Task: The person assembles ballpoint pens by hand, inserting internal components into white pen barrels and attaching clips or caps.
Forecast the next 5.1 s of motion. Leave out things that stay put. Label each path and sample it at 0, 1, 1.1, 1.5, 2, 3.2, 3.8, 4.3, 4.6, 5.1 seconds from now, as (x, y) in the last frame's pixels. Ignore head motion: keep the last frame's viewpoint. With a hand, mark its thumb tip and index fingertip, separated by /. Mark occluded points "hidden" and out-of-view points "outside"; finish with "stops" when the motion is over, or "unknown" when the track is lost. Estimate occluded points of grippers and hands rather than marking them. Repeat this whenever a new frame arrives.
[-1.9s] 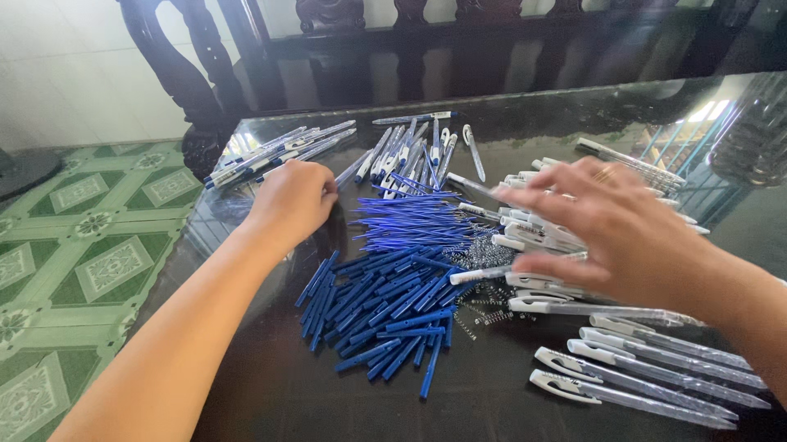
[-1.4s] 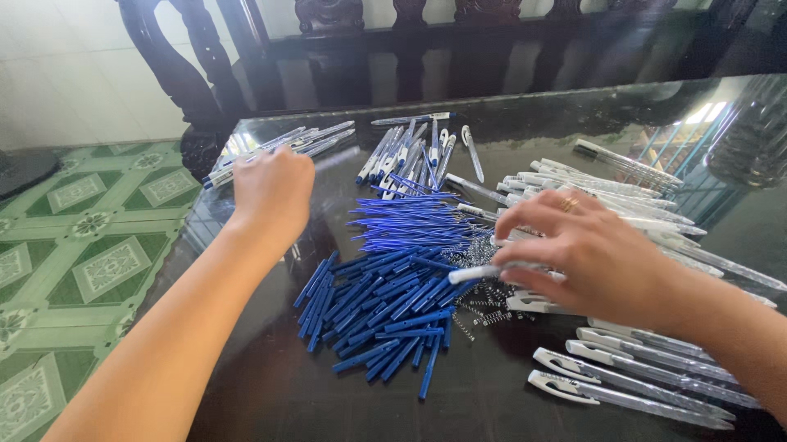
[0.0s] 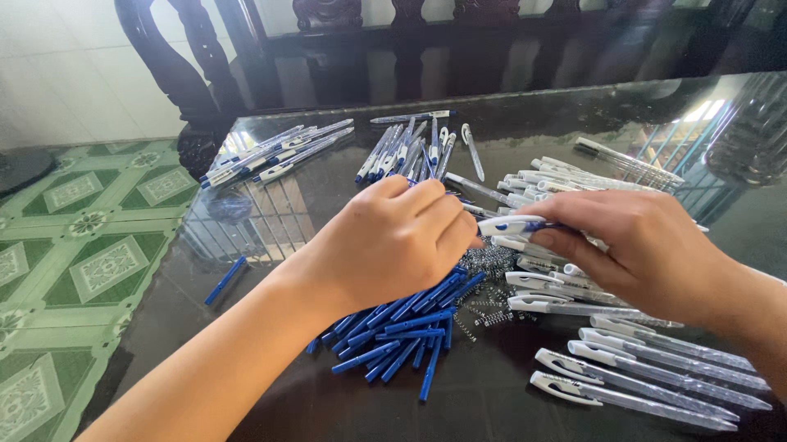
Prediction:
white and clear pen: (523, 226) (561, 194) (553, 202) (527, 231) (540, 220) hidden hidden hidden hidden hidden
white and clear pen: (374, 152) (374, 152) (374, 152) (374, 152) (374, 152) (371, 151) (330, 176) (415, 199) (510, 224) (509, 232)
left hand: (484, 229)/(443, 232) (374, 219)/(365, 250) (380, 237)/(373, 254) (489, 245)/(460, 258) (364, 182)/(375, 204) (355, 193)/(361, 172) (323, 195)/(303, 190) (455, 165)/(456, 158) (484, 209)/(477, 198) (478, 251)/(430, 247)
right hand: (543, 241)/(520, 215) (562, 216)/(538, 188) (555, 219)/(531, 196) (528, 240)/(503, 222) (545, 234)/(520, 217) (596, 198)/(573, 174) (593, 188)/(564, 148) (540, 214)/(561, 132) (533, 238)/(508, 209) (524, 244)/(504, 219)

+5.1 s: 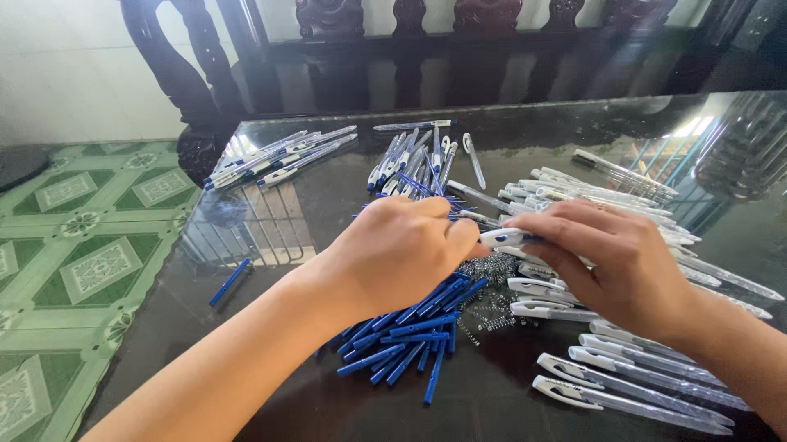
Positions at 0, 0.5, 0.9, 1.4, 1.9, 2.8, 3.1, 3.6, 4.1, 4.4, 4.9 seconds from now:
white and clear pen: (516, 237) (537, 209) (528, 225) (541, 222) (564, 222) (551, 218) (565, 195) hidden hidden hidden hidden
white and clear pen: hidden hidden hidden hidden hidden hidden (380, 161) (369, 174) (438, 193) (468, 251) (463, 243)
blue plastic pen tube: hidden (404, 275) (416, 298) stops
left hand: (486, 256)/(439, 250) (414, 228)/(387, 275) (478, 245)/(461, 226) (397, 218)/(400, 215) (398, 222)/(401, 217) (386, 196)/(371, 198) (371, 163)/(351, 169) (342, 191)/(334, 190) (374, 199)/(398, 196) (421, 244)/(409, 262) (421, 250)/(402, 281)
right hand: (531, 249)/(512, 225) (557, 225)/(512, 206) (535, 240)/(515, 217) (549, 229)/(523, 213) (541, 235)/(528, 210) (538, 237)/(521, 213) (557, 210)/(550, 192) (556, 201)/(550, 182) (491, 250)/(487, 153) (487, 261)/(469, 239) (488, 248)/(435, 238)

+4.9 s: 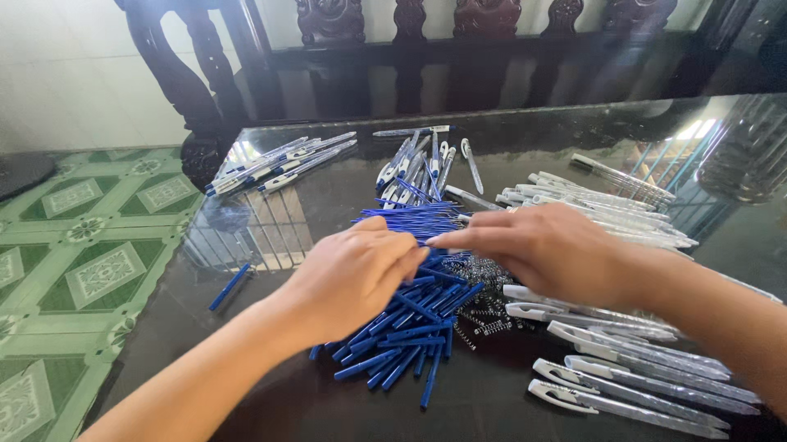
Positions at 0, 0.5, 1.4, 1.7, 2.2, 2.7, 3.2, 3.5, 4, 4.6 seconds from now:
white and clear pen: (461, 247) (504, 220) (519, 237) (563, 203) hidden hidden hidden hidden hidden hidden
white and clear pen: hidden hidden hidden hidden (261, 185) (262, 204) (478, 225) (488, 235) (490, 246) (524, 211)
left hand: (419, 255)/(401, 285) (414, 268)/(374, 242) (386, 220)/(381, 195) (277, 183)/(265, 147) (264, 193)/(255, 187) (271, 213)/(241, 229) (462, 222)/(455, 239) (443, 250)/(440, 241) (457, 260)/(417, 266) (402, 213)/(377, 255)
right hand: (486, 252)/(434, 242) (549, 224)/(471, 216) (557, 236)/(500, 245) (563, 216)/(541, 200) (545, 202)/(538, 181) (541, 208)/(530, 182) (487, 267)/(474, 203) (506, 250)/(489, 218) (511, 259)/(494, 232) (527, 226)/(492, 209)

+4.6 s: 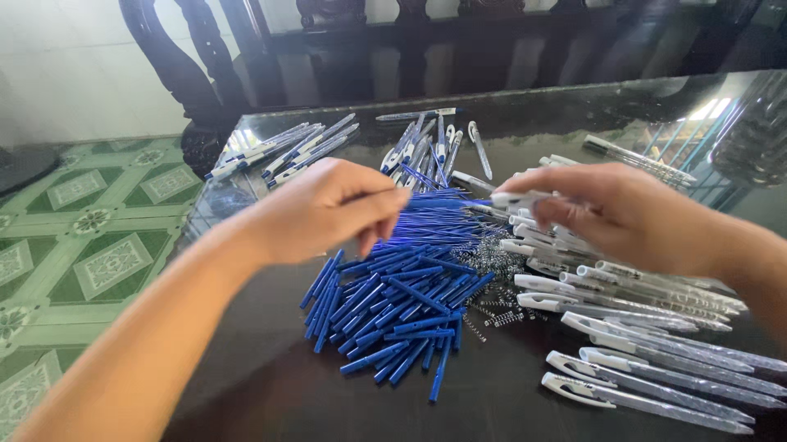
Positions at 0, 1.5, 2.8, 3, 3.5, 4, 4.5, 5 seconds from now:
white and clear pen: (535, 198) (590, 189) hidden hidden hidden hidden hidden hidden
white and clear pen: hidden hidden (495, 228) (497, 245) (523, 203) (511, 214) (536, 230) (519, 242)
left hand: (404, 203)/(378, 248) (321, 191)/(321, 156) (454, 213)/(438, 219) (470, 249)/(425, 240) (405, 225)/(390, 259) (446, 239)/(429, 215) (379, 204)/(381, 199) (425, 236)/(435, 231)
right hand: (538, 215)/(500, 196) (574, 181)/(566, 164) (524, 241)/(504, 212) (519, 260)/(498, 231) (545, 220)/(491, 186) (544, 225)/(486, 207) (568, 227)/(510, 221) (504, 258)/(501, 246)

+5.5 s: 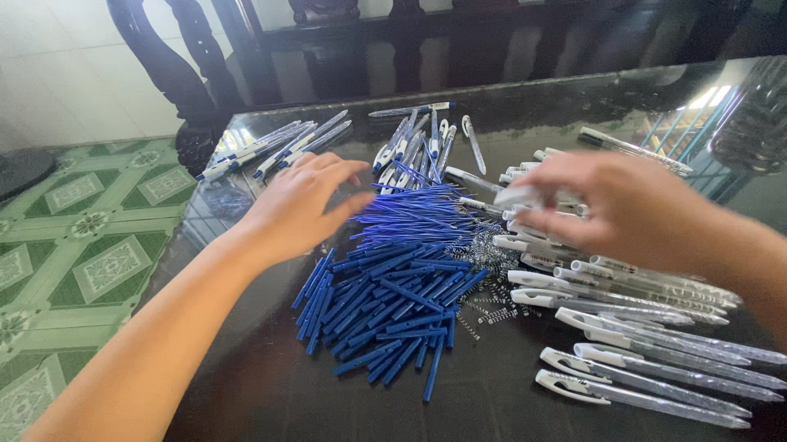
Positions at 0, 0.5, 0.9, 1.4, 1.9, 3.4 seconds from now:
white and clear pen: (535, 194) (572, 156) hidden hidden hidden hidden
bunch of white and blue pens: (279, 140) (280, 138) (280, 141) (271, 148) (305, 136) (324, 185)
left hand: (371, 197)/(368, 170) (257, 175)/(253, 157) (253, 176)/(257, 178) (234, 189)/(226, 169) (313, 154)/(284, 133) (308, 131)/(297, 143)
right hand: (524, 220)/(522, 212) (550, 165)/(545, 158) (552, 164)/(547, 159) (560, 151)/(559, 148) (547, 162)/(541, 154) (527, 202)/(514, 169)

